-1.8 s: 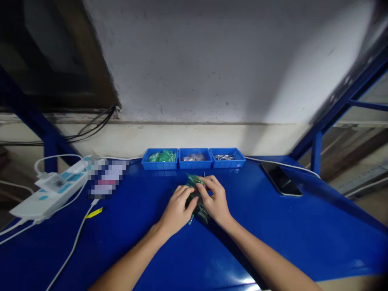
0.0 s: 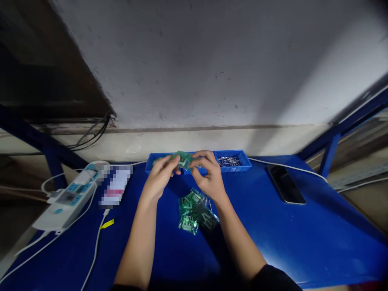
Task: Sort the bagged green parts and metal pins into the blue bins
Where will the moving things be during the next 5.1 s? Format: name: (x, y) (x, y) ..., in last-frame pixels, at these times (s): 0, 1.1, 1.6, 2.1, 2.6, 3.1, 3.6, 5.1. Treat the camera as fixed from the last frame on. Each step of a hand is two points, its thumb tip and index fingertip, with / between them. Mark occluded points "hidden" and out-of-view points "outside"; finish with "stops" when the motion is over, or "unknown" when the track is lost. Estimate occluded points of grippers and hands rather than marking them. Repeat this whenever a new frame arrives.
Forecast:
green bag of parts: (184, 160) (216, 151) (209, 153) (206, 155) (201, 159) (201, 162) (204, 155) (200, 158)
green bag of parts: (193, 200) (189, 196) (196, 198) (170, 187) (172, 195) stops
green bag of pale parts: (189, 223) (189, 223) (189, 223) (189, 223) (188, 231) (188, 240) (182, 234) (182, 234)
green bag of metal pins: (207, 218) (207, 218) (207, 218) (207, 218) (213, 225) (202, 222) (200, 219) (200, 219)
clear bag of brass pins: hidden (204, 196) (204, 196) (204, 196) (197, 204) (192, 209) (188, 208) (188, 208)
left hand: (178, 154)/(183, 164) (189, 198)/(194, 192) (197, 204)/(203, 194) (172, 189)/(171, 176) (206, 228)/(215, 213) (196, 228)/(199, 221) (193, 154)/(195, 155) (192, 162)/(197, 159)
right hand: (196, 166)/(189, 169) (226, 153)/(222, 152) (216, 156)/(213, 155) (213, 156)/(210, 157) (212, 160)/(207, 158) (212, 163)/(207, 161) (215, 163)/(203, 155) (206, 155)/(198, 160)

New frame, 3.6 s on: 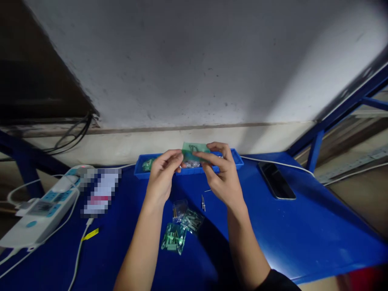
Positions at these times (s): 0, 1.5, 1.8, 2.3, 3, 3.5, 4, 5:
green bag of parts: (194, 153) (191, 157) (192, 157) (177, 160) (192, 149) (189, 151) (195, 151) (153, 164)
left hand: (182, 152)/(184, 154) (182, 161)/(187, 157) (187, 167)/(191, 160) (173, 156)/(174, 153) (188, 157)/(191, 154) (185, 157)/(188, 151) (183, 155)/(191, 156) (155, 167)/(151, 164)
right hand: (205, 162)/(193, 154) (197, 153)/(188, 159) (197, 156)/(190, 156) (189, 168)/(176, 160) (202, 155)/(195, 149) (194, 155)/(189, 153) (200, 155)/(195, 149) (201, 155)/(193, 153)

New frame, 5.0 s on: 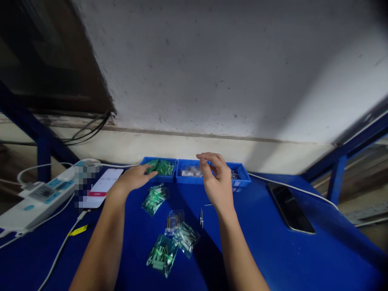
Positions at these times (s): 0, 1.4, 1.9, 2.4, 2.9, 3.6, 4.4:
green bag of metal parts: hidden (148, 192) (167, 195) (172, 187) (169, 188) (168, 190) (165, 187)
left hand: (157, 170)/(153, 167) (155, 187)/(156, 185) (160, 192)/(163, 191) (162, 193)/(165, 190) (160, 186)/(166, 191) (163, 192)/(163, 192) (162, 191)/(160, 191)
right hand: (203, 160)/(195, 157) (193, 163)/(186, 163) (170, 183)/(169, 181) (174, 185)/(175, 183) (178, 190)/(171, 189) (171, 178)/(174, 186) (175, 183)/(166, 188)

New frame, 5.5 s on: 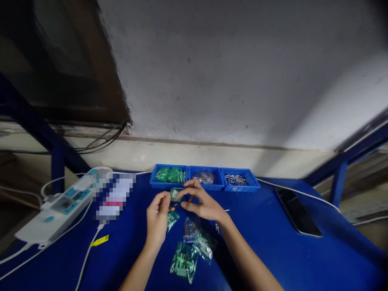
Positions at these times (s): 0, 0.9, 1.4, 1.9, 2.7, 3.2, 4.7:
green bag of metal parts: (176, 195) (179, 198) (197, 207) (195, 214) (204, 214) (196, 215) (201, 211)
left hand: (170, 195)/(170, 193) (173, 196)/(178, 198) (186, 212)/(195, 208) (189, 208)/(192, 214) (191, 216)/(197, 214) (192, 212)/(194, 207) (187, 217)/(202, 207)
right hand: (182, 203)/(176, 198) (189, 197)/(182, 200) (202, 210)/(198, 216) (204, 220)/(198, 219) (203, 217)/(203, 212) (205, 223)/(199, 215) (204, 211)/(202, 217)

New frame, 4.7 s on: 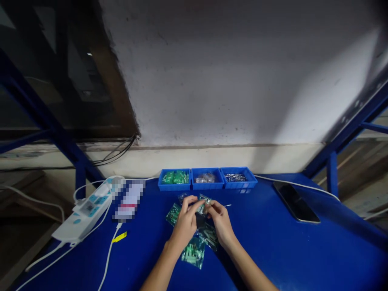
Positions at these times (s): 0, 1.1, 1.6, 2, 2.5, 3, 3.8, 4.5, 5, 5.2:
green bag of metal parts: (204, 204) (211, 220) (219, 205) (214, 205) (193, 220) (206, 223) (206, 222) (205, 220) (201, 221) (207, 219)
left hand: (193, 211)/(205, 200) outside/(220, 283) unknown
right hand: (207, 203)/(206, 209) (218, 218)/(213, 221) (225, 206)/(218, 209) (222, 212)/(213, 206) (206, 234)/(198, 224) (214, 222)/(210, 220) (212, 221)/(211, 223) (209, 224)/(206, 228) (211, 228)/(202, 219) (211, 221)/(207, 221)

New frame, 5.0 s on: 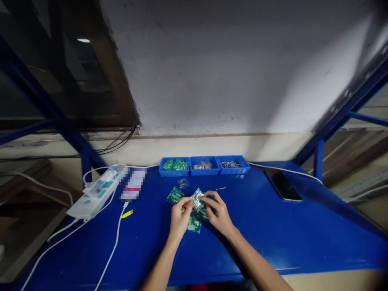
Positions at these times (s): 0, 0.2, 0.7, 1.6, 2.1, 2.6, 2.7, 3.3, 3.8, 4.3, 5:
green bag of metal parts: (198, 200) (203, 198) (200, 198) (216, 186) (207, 188) (196, 191) (195, 190) (196, 188) (197, 186) (196, 189) hidden
right hand: (206, 205)/(198, 198) (206, 199)/(202, 200) (207, 204)/(198, 197) (215, 191)/(214, 186) (207, 193)/(206, 186) (203, 197)/(197, 188) (205, 196)/(195, 186) (203, 196)/(195, 188) (201, 191)/(201, 192) (200, 194)/(202, 183) (204, 190)/(201, 192)

